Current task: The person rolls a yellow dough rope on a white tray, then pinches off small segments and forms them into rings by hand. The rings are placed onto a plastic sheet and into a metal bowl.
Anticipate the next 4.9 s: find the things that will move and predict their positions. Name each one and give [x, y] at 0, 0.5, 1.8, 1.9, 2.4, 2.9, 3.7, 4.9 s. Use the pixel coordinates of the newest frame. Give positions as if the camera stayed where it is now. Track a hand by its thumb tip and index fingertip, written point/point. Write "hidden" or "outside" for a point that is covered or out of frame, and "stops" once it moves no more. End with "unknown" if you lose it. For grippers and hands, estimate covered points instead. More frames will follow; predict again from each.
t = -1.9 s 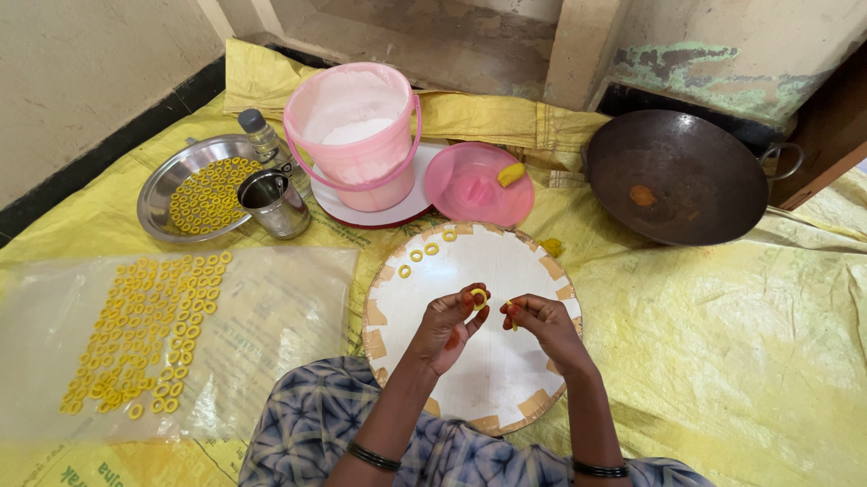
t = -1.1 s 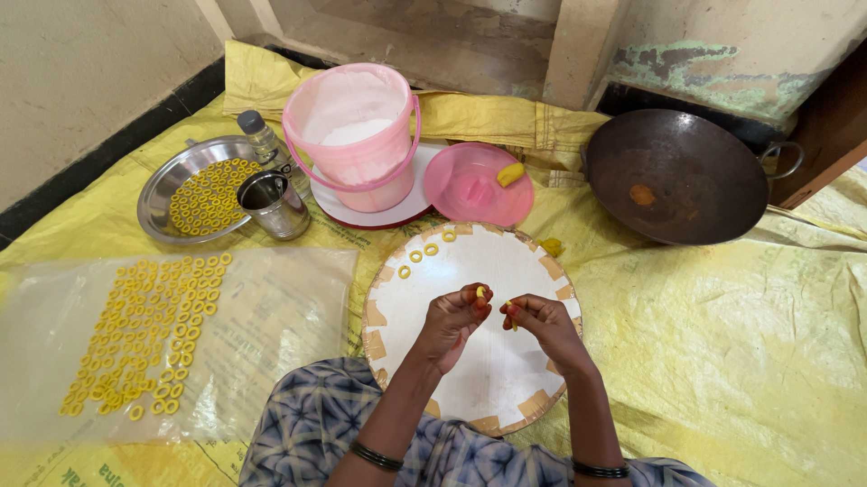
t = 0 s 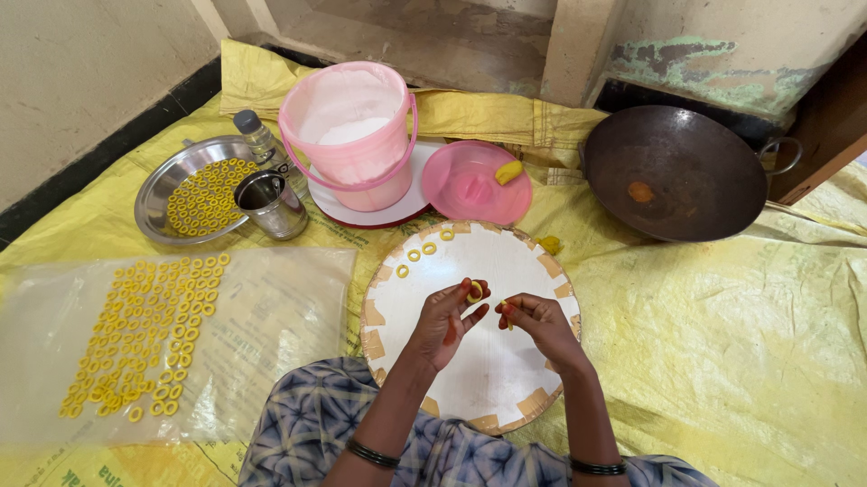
yellow dough ring: [475, 291] [474, 285] [487, 317] [487, 319] [487, 317] [500, 319] [440, 335] [227, 332]
short yellow dough rope: [507, 314] [506, 311] hidden hidden hidden [477, 343] stops
left hand: [465, 282]/[476, 292] [456, 282]/[470, 287] [482, 328]/[487, 322] [481, 329]/[488, 321] [483, 329]/[484, 320] [423, 312]/[424, 305] [341, 294]/[340, 287] unknown
right hand: [505, 307]/[496, 312] [503, 305]/[498, 312] [497, 306]/[476, 309] [498, 306]/[477, 310] [500, 307]/[479, 307] [503, 318]/[493, 314] [453, 329]/[449, 322] [234, 332]/[234, 328]

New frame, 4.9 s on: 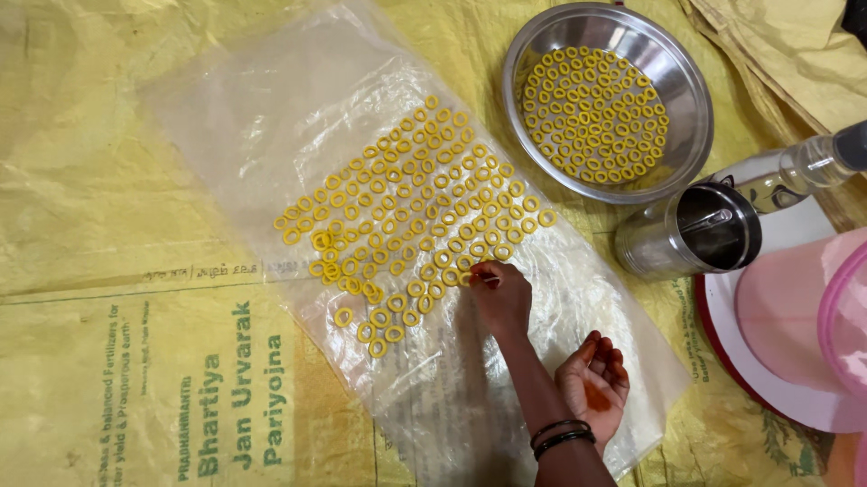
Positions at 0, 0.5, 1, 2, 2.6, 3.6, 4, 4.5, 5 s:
yellow dough ring: [473, 279] [477, 276] [459, 264] stops
yellow dough ring: outside outside outside outside outside [493, 292] [448, 279] stops
right hand: [473, 277]/[474, 269] [478, 278]/[479, 273] [456, 283]/[480, 276] [644, 443]/[648, 432] outside [501, 294]/[497, 285] [453, 280]/[455, 272] [460, 278]/[460, 272] [464, 283]/[464, 275]

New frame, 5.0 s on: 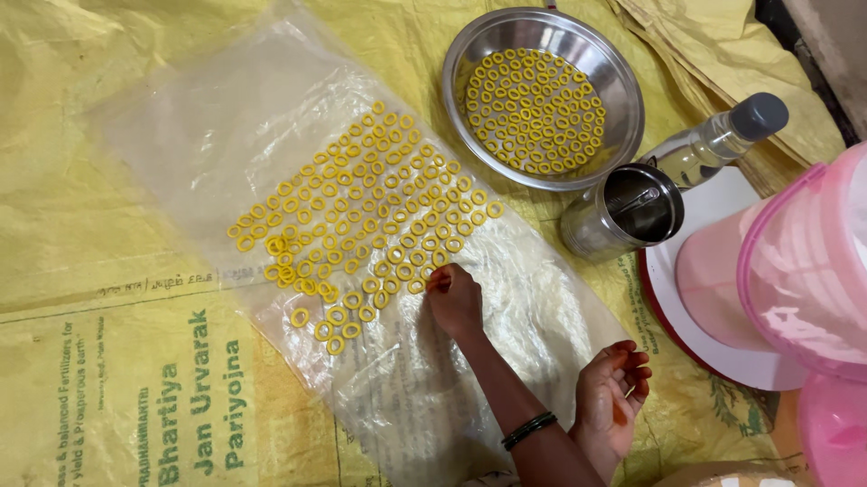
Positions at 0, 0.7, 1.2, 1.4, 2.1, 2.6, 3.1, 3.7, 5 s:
yellow dough ring: hidden hidden outside outside [414, 299] [395, 301] [396, 300] [398, 297] [432, 291]
left hand: [619, 355]/[630, 346] [610, 358]/[612, 349] [618, 346]/[621, 335] [618, 350]/[620, 340] [631, 359]/[639, 354] [619, 355]/[628, 350] [616, 359]/[626, 352] [616, 362]/[627, 355] [612, 356]/[616, 347]
right hand: [434, 288]/[434, 281] [726, 415]/[729, 401] outside outside [416, 295]/[416, 287] [401, 299]/[403, 292] [410, 298]/[408, 290] [408, 308]/[401, 300] outside

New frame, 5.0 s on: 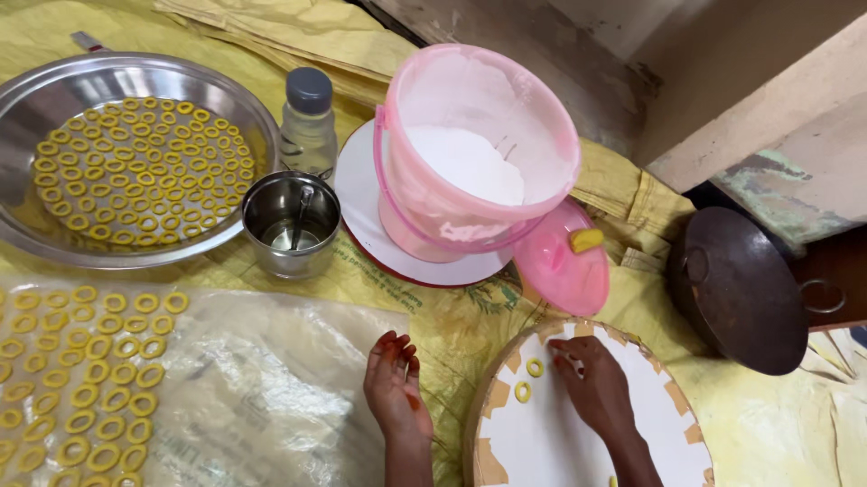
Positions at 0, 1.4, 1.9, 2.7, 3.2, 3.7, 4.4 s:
yellow dough ring: [535, 368] outside outside outside outside hidden hidden
yellow dough ring: [523, 391] hidden hidden hidden [523, 386] [231, 480] outside
left hand: [389, 346]/[391, 333] [393, 340]/[393, 329] [389, 344]/[391, 330] [398, 335]/[400, 327] [383, 339]/[384, 327] [399, 319]/[401, 310] [391, 325]/[391, 314]
right hand: [558, 360]/[552, 343] outside outside [440, 365]/[431, 350] [530, 385]/[529, 374] [263, 460]/[254, 444] outside

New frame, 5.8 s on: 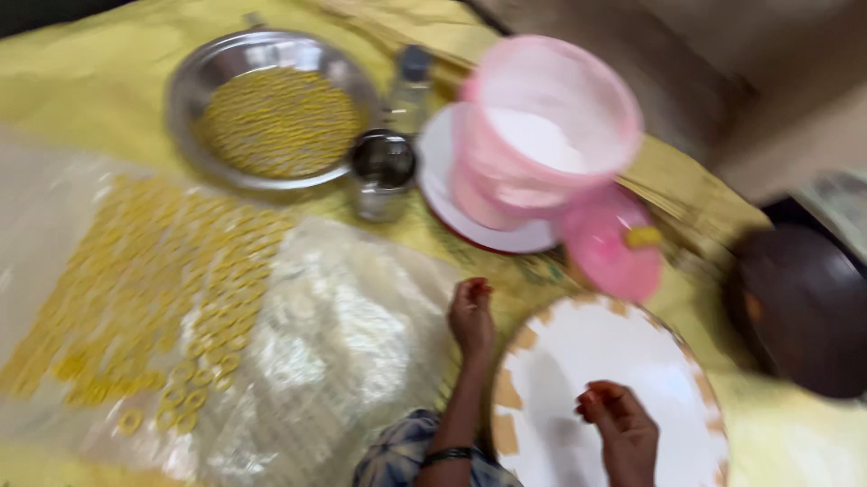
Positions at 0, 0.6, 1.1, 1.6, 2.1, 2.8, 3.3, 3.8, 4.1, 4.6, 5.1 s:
short yellow dough rope: hidden [761, 467] [761, 467] [710, 425] hidden hidden hidden hidden hidden hidden hidden
left hand: [483, 287]/[483, 283] [539, 341]/[539, 326] [614, 398]/[600, 374] [579, 360]/[586, 361] [623, 374]/[619, 324] [623, 384]/[626, 331] [645, 340]/[642, 288] [652, 343]/[648, 290] [653, 348]/[649, 296] [655, 343]/[650, 292] [635, 408]/[641, 352]
right hand: [593, 398]/[589, 390] [676, 437]/[676, 423] [669, 410]/[670, 398] [661, 405]/[660, 396] [672, 408]/[669, 398] [669, 403]/[667, 393] stops

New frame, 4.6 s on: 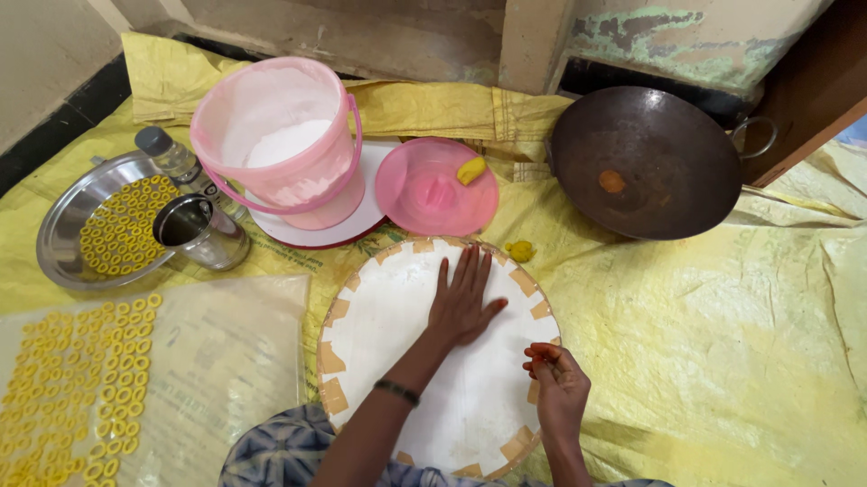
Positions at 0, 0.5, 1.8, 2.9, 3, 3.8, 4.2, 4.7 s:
short yellow dough rope: hidden hidden [461, 347] [457, 341] [458, 339] [457, 332] stops
left hand: [506, 299]/[485, 253] [500, 372]/[487, 315] [475, 364]/[456, 319] [471, 370]/[448, 323] [471, 362]/[449, 317] [480, 350]/[455, 307] [479, 350]/[456, 307] [471, 358]/[448, 314]

